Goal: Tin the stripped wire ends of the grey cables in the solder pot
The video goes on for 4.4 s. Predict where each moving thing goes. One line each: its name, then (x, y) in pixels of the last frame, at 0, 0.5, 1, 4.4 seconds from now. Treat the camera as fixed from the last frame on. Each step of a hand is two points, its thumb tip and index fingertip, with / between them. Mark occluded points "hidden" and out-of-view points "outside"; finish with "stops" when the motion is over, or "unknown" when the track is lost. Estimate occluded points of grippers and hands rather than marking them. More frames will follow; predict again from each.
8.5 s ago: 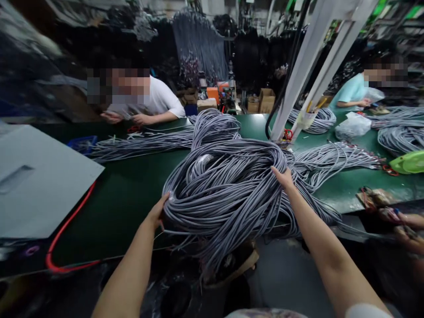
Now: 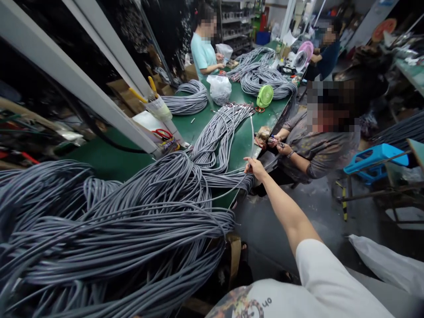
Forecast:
single grey cable: (244, 175) (245, 167) (236, 162) hidden
right hand: (248, 158)/(244, 160) (246, 153)/(243, 154) (236, 156)/(237, 158) (340, 261)/(337, 260)

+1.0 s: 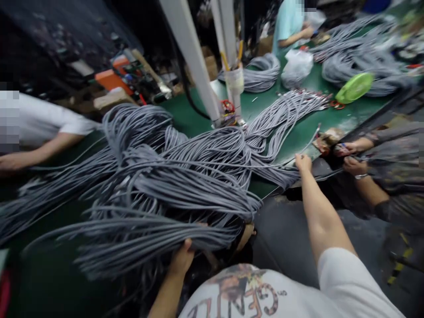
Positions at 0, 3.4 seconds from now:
left hand: (189, 238)/(196, 221) (266, 286)/(263, 281)
right hand: (295, 154)/(293, 157) outside

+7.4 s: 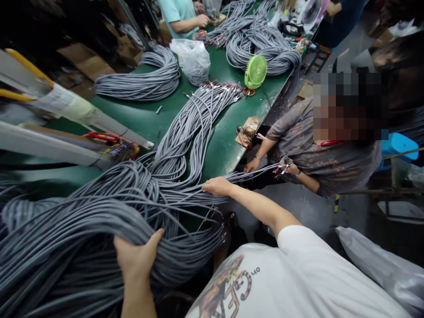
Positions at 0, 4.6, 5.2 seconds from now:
small bunch of grey cables: (209, 186) hidden (226, 195)

